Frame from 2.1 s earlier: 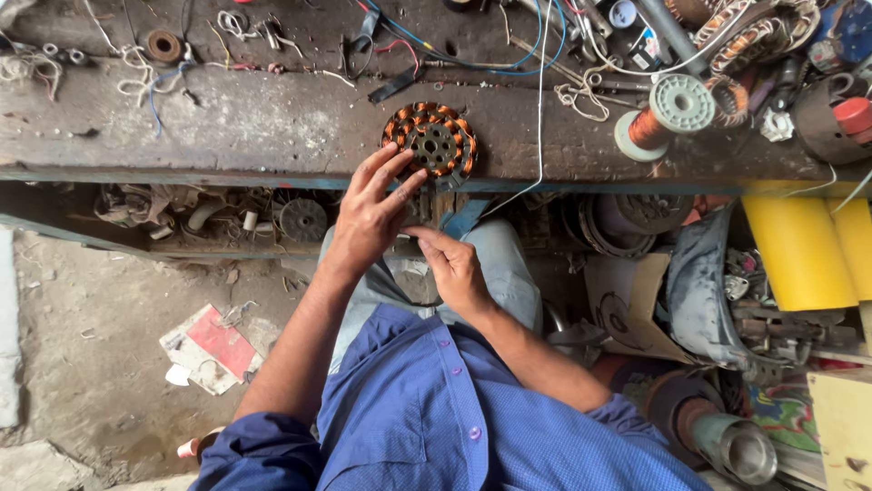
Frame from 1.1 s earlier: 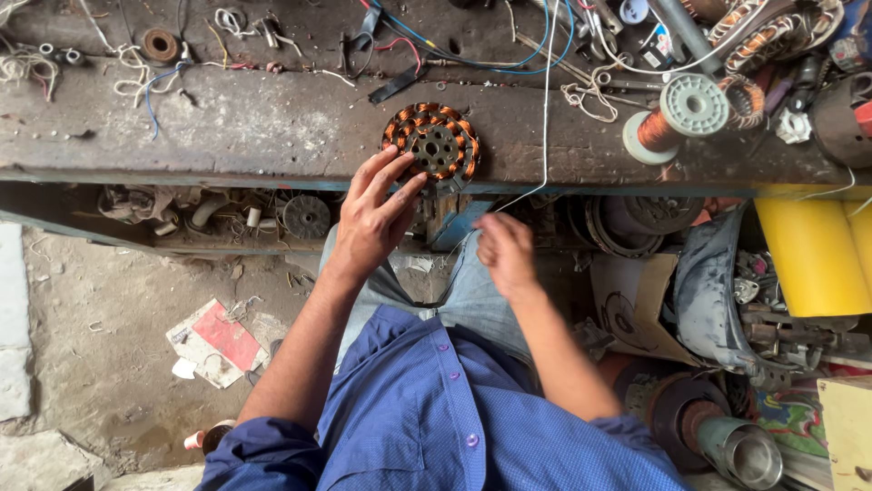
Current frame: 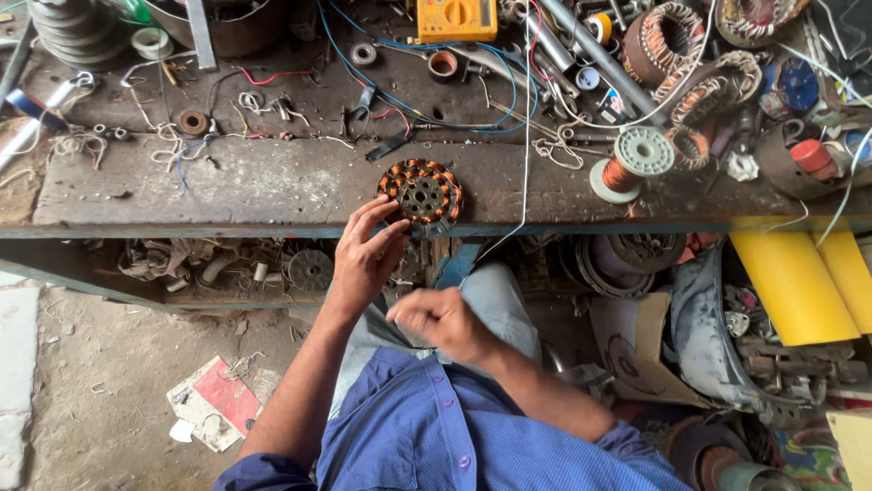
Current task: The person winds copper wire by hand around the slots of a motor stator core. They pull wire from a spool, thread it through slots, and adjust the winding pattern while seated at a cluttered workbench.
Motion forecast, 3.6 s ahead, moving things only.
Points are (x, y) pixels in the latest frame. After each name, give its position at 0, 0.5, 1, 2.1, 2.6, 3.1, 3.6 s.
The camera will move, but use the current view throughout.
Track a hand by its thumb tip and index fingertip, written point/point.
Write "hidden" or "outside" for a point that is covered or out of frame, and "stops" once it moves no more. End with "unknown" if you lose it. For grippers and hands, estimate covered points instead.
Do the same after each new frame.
left hand: (403, 238)/(405, 222) (359, 230)/(360, 224) (301, 240)/(306, 233) (442, 314)/(428, 313) (422, 302)/(420, 309) (418, 306)/(411, 308) (437, 307)/(433, 304)
right hand: (404, 316)/(394, 318) (440, 330)/(436, 326) (438, 341)/(431, 336) (454, 311)/(457, 305) (486, 310)/(483, 293) (478, 311)/(471, 307) (471, 289)/(472, 288)

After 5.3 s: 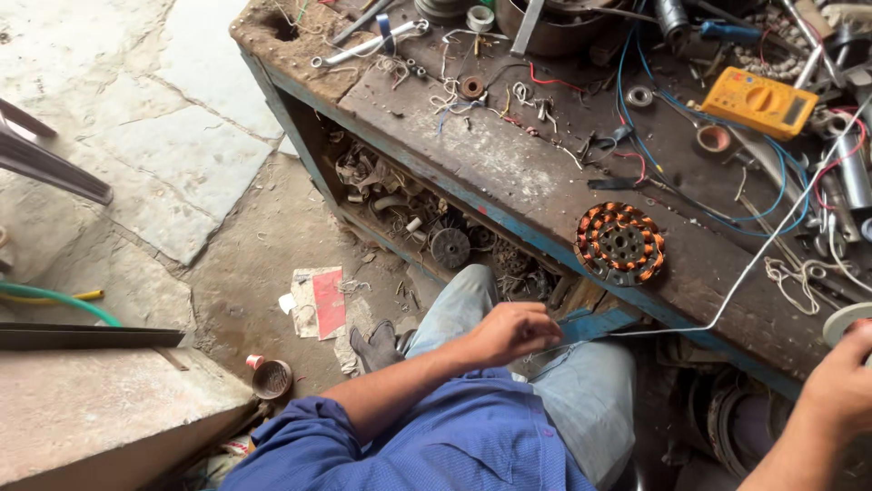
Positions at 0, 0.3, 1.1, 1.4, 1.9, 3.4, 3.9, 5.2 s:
grey spool of copper wire: hidden outside outside outside outside (815, 421) outside (784, 439)
left hand: (554, 344)/(559, 337) (525, 339)/(533, 345) (581, 408)/(582, 406) (585, 409)/(584, 404) (576, 362)/(587, 359) (676, 456)/(691, 476) (690, 398)/(697, 401) (654, 438)/(661, 435)

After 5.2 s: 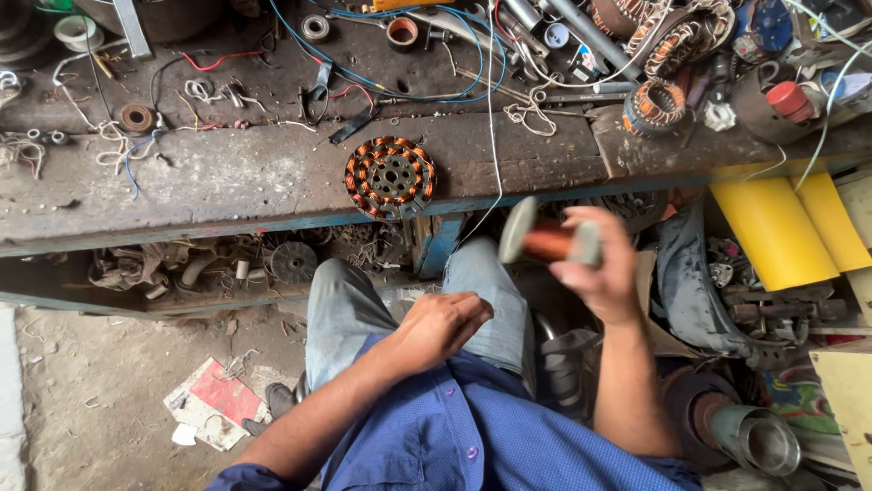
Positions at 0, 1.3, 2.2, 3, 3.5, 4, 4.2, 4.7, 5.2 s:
grey spool of copper wire: (549, 240) (492, 239) (507, 245) (476, 324) (473, 315) (478, 296) (504, 308) (482, 346) (459, 339)
left hand: (478, 314)/(481, 308) (445, 302)/(448, 299) (437, 298)/(441, 293) (432, 299)/(437, 292) (452, 296)/(453, 289) (445, 304)/(449, 300) (442, 274)/(444, 272) (436, 270)/(431, 275) (425, 271)/(411, 287)
right hand: (546, 286)/(550, 233) (502, 282)/(509, 230) (542, 266)/(510, 226) (503, 319)/(482, 276) (490, 322)/(477, 278) (498, 307)/(492, 260) (557, 281)/(499, 256) (525, 325)/(475, 287) (497, 332)/(469, 281)

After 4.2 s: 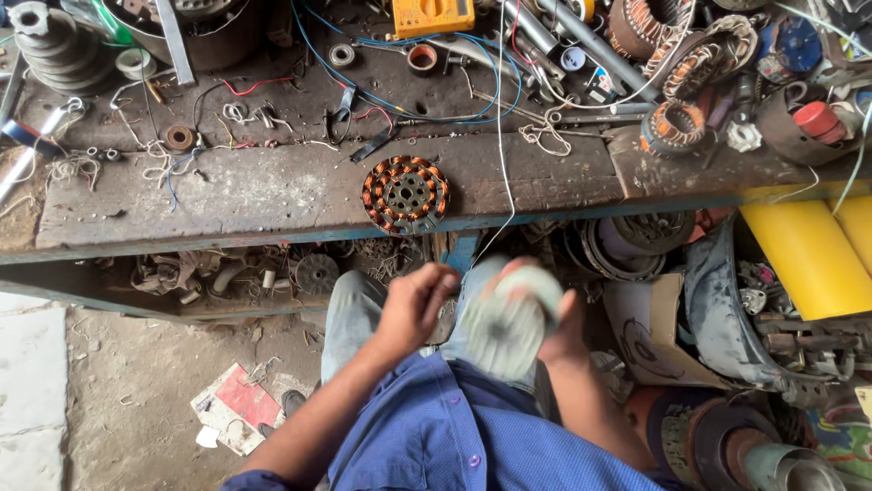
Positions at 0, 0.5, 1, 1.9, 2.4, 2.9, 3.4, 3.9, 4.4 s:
grey spool of copper wire: (512, 321) (490, 358) (467, 350) (508, 263) (580, 175) (568, 184) (476, 307) (462, 337) (461, 338)
left hand: (454, 285)/(456, 284) (449, 282)/(444, 286) (437, 282)/(424, 298) (444, 311)/(443, 323) (441, 321)/(446, 318) (439, 324)/(445, 315) (468, 336)/(465, 328) (462, 344)/(463, 331) (462, 335)/(455, 327)
right hand: (564, 295)/(509, 269) (532, 339)/(485, 300) (504, 344)/(479, 293) (562, 262)/(532, 232) (568, 179)/(596, 140) (566, 182)/(599, 134) (494, 305)/(474, 276) (473, 340)/(458, 302) (468, 332)/(454, 302)

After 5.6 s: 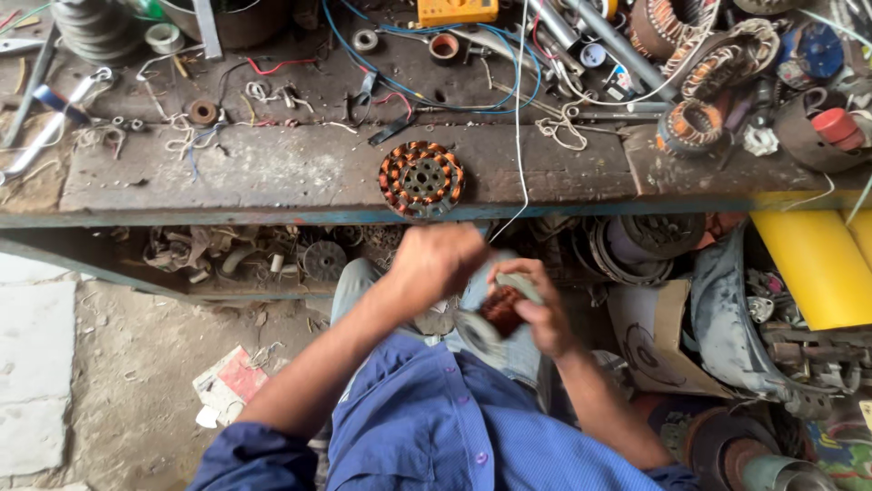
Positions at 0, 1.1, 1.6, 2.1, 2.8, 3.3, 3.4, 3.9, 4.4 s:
grey spool of copper wire: (499, 314) (466, 332) (478, 324) (511, 330) (442, 357) (436, 351) (435, 347) stops
left hand: (478, 273)/(466, 269) (432, 275)/(421, 267) (446, 271)/(441, 261) (444, 268)/(435, 263) (407, 232)/(406, 225) (411, 232)/(415, 233) (411, 233)/(415, 235) (364, 222)/(368, 225) (386, 226)/(390, 225)
right hand: (527, 295)/(513, 258) (481, 306)/(453, 286) (494, 290)/(458, 279) (523, 291)/(482, 279) (455, 324)/(421, 319) (452, 321)/(420, 316) (450, 319)/(419, 314) stops

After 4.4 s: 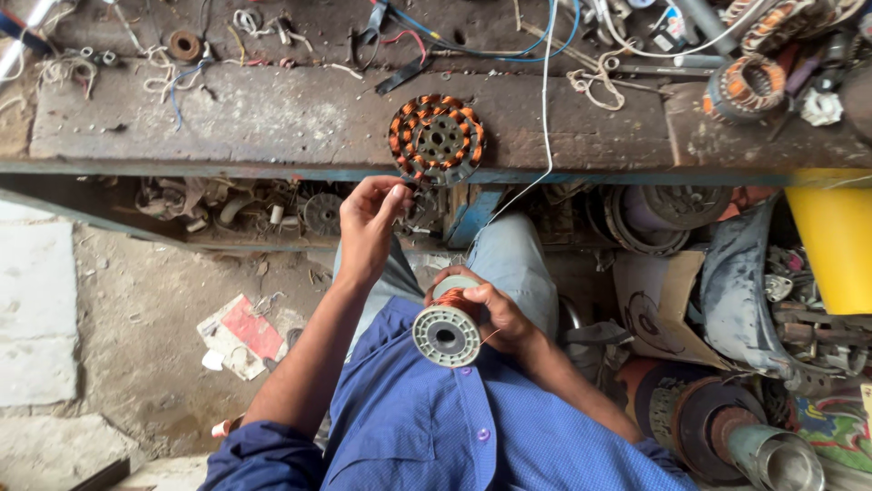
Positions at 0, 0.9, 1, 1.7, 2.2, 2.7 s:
left hand: (399, 190)/(404, 188) (421, 232)/(426, 231) (386, 215)/(389, 217) (423, 194)/(416, 188) (372, 187)/(374, 199) (448, 255)/(449, 251)

